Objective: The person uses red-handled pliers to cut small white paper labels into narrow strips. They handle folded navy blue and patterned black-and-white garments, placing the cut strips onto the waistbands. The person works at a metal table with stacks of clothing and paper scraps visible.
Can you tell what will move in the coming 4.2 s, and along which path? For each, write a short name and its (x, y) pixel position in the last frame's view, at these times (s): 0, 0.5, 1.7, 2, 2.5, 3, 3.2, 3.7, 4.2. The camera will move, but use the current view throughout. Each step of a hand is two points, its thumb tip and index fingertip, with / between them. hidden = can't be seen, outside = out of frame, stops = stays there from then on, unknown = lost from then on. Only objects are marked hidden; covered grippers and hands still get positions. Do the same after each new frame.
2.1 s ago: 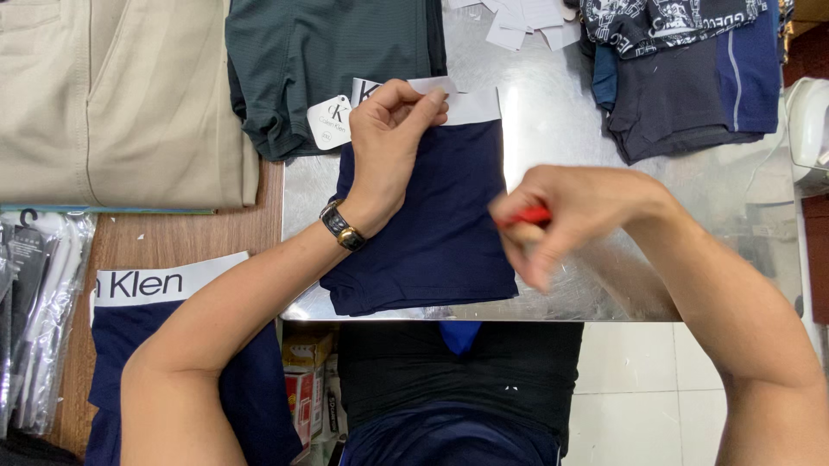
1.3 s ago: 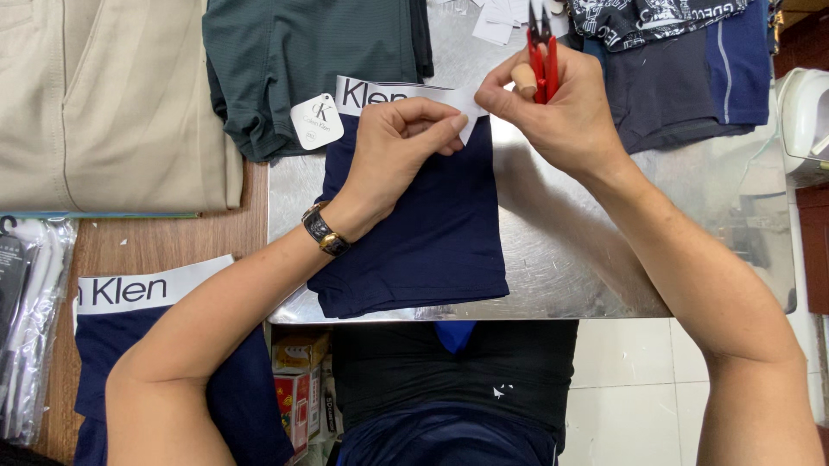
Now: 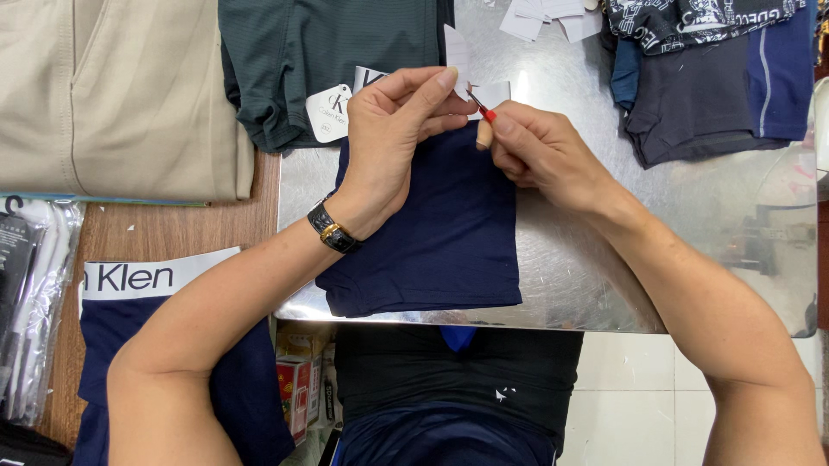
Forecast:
red-handled thread snips: (484, 111) (496, 119) (492, 112) (492, 111) (497, 116) (507, 122) (506, 122) (518, 118) (499, 108)
notched white paper piece: (456, 60) (470, 79) (465, 75) (465, 75) (466, 82) (472, 95) (473, 98) (470, 89) (468, 81)
left hand: (445, 80)/(456, 78) (454, 86)/(463, 87) (453, 87)/(462, 82) (455, 90)/(464, 79) (454, 84)/(466, 86) (460, 97)/(466, 98) (460, 102)/(466, 104) (457, 94)/(466, 94) (456, 93)/(465, 86)
right hand: (502, 118)/(486, 153) (513, 122)/(494, 157) (509, 113)/(485, 149) (509, 112)/(485, 149) (513, 113)/(494, 152) (518, 118)/(501, 158) (516, 119)/(504, 160) (527, 107)/(507, 152) (515, 107)/(487, 143)

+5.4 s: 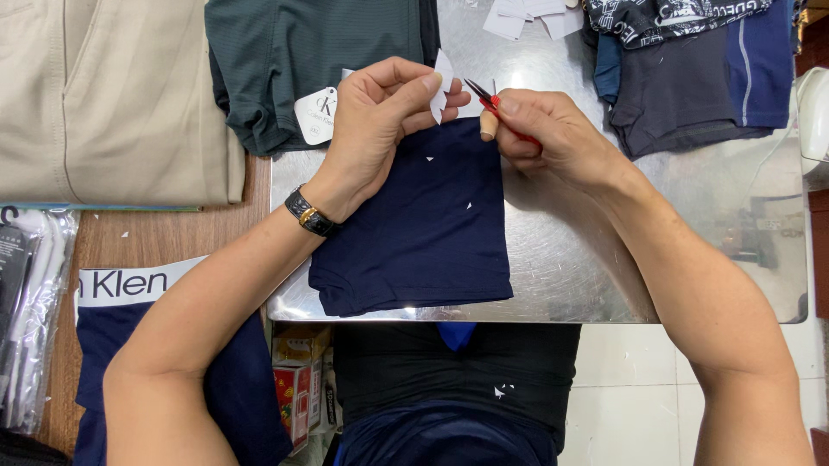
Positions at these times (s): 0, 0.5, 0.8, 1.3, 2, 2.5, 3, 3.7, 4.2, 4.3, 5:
red-handled thread snips: (497, 107) (487, 116) (487, 118) (547, 91) (549, 102) (550, 110) (550, 110) (550, 110) (528, 109) (546, 108) hidden
notched white paper piece: (442, 85) (451, 107) (453, 109) (442, 94) (464, 117) (446, 99) (442, 97) (440, 95) (444, 106) (443, 109) (468, 109)
left hand: (432, 78)/(443, 77) (444, 96)/(452, 97) (446, 98)/(456, 97) (436, 84)/(446, 82) (455, 112)/(463, 109) (441, 94)/(447, 96) (439, 88)/(443, 94) (436, 88)/(443, 90) (441, 94)/(449, 96) (441, 98)/(452, 96) (461, 118)/(470, 117)
right hand: (505, 98)/(490, 142) (499, 112)/(490, 153) (498, 113)/(494, 155) (522, 105)/(537, 80) (485, 107)/(509, 84) (456, 179)/(449, 174) (478, 208)/(441, 186) (448, 255)/(431, 235) (533, 119)/(534, 108) (527, 125)/(536, 100) (480, 102)/(492, 65)

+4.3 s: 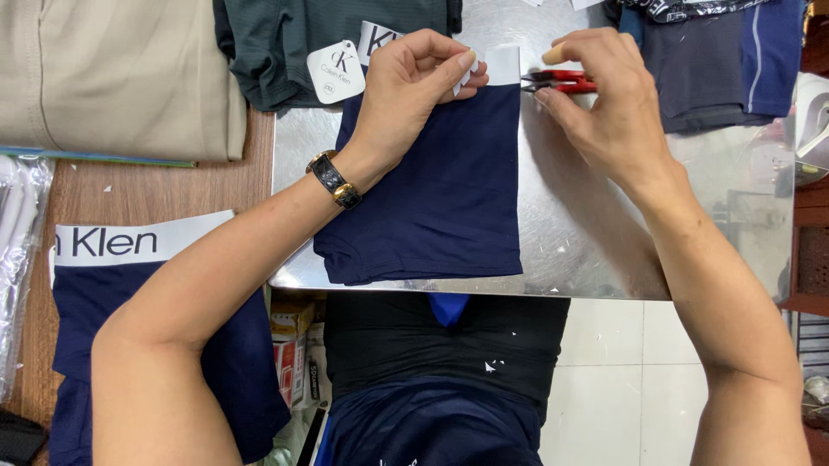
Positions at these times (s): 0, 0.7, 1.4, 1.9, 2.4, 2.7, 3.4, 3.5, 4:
red-handled thread snips: (565, 82) hidden hidden hidden (656, 98) stops
notched white paper piece: (465, 73) (486, 76) (492, 77) (479, 84) (517, 73) (522, 71) (510, 71) (508, 70) (515, 63)
left hand: (465, 59)/(474, 59) (485, 83)/(492, 83) (480, 83)/(489, 70) (475, 70)/(488, 74) (482, 90)/(486, 61) (475, 99)/(480, 73) (477, 113)/(489, 95) (483, 120)/(498, 98) (474, 112)/(497, 68)
right hand: (548, 96)/(561, 70) (506, 67)/(521, 28) (515, 75)/(536, 46) (516, 73)/(525, 39) (561, 65)/(571, 33) (564, 60)/(575, 34) (538, 59)/(545, 36) (538, 60)/(547, 40) (516, 66)/(526, 27)

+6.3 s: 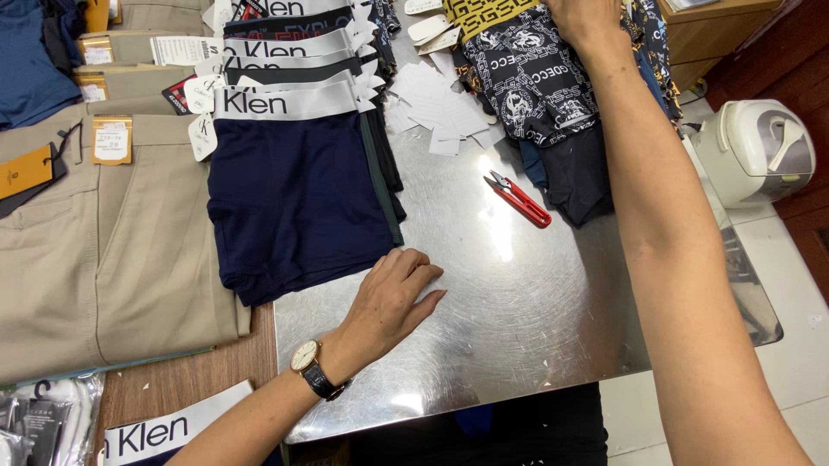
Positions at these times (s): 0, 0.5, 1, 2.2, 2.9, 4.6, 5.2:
black-and-white patterned briefs with gold waistband: (528, 67) (539, 89) (553, 120) (476, 398) (438, 367) (435, 319) (435, 319)
left hand: (443, 295)/(440, 272) (441, 296)/(438, 274) (460, 158)/(414, 91) outside (350, 312)/(365, 276) (482, 323)/(469, 252) (481, 322)/(470, 252)

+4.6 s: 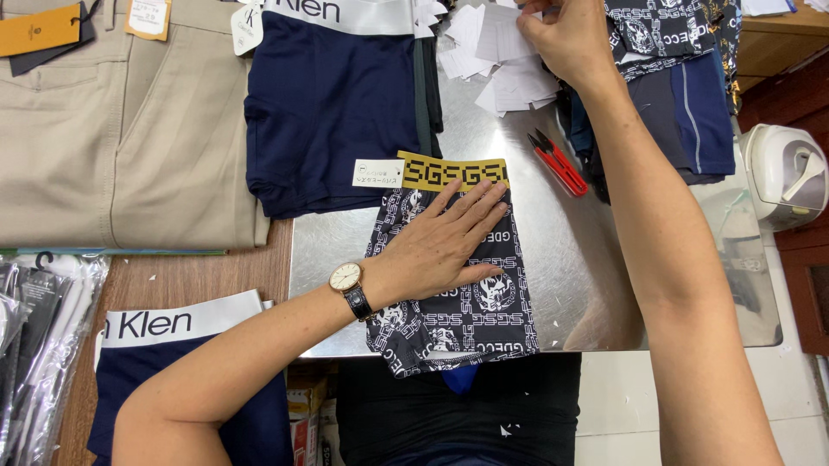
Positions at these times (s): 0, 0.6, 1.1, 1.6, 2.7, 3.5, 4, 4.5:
white lined paper slip: (503, 34) (503, 45) (504, 56) (462, 188) (472, 197) (469, 196) (471, 198) (487, 204)
left hand: (501, 275)/(500, 205) (500, 275)/(501, 205) (492, 237)/(478, 170) (456, 195)/(462, 183) (451, 195)/(457, 184) (452, 196)/(456, 187) (451, 197)/(457, 192) (462, 209)/(467, 202)

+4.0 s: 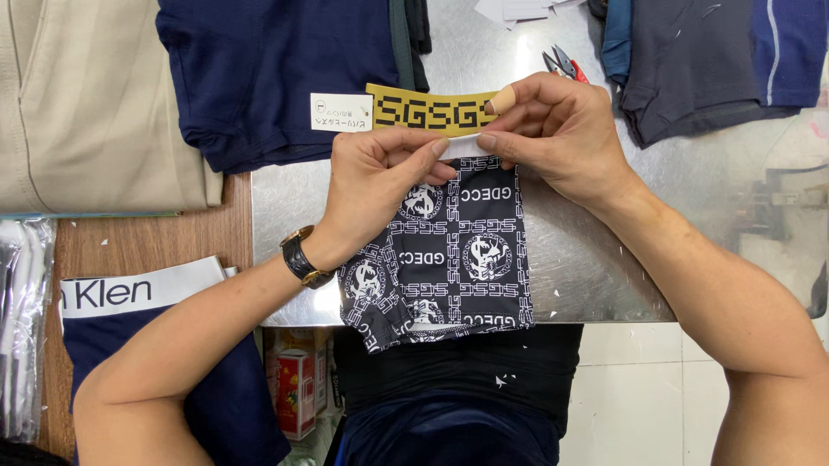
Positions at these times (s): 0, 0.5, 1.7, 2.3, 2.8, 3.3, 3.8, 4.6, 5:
red-handled thread snips: (569, 69) (569, 69) (569, 69) (509, 111) (452, 146) stops
white lined paper slip: (462, 146) (481, 155) (441, 136) (415, 96) (412, 79) (426, 95) (427, 96) (435, 109) (431, 107)
left hand: (437, 146)/(446, 138) (449, 162)/(456, 152) (431, 136)/(442, 136) (422, 114)/(422, 99) (418, 116)/(418, 89) (429, 128)/(430, 103) (430, 128)/(430, 106) (428, 126)/(436, 119) (424, 122)/(432, 113)
right hand: (487, 136)/(490, 111) (473, 153)/(475, 122) (483, 151)/(516, 109) (527, 123)/(494, 104) (475, 156)/(446, 159) (469, 158)/(448, 164) (470, 157)/(450, 168) stops

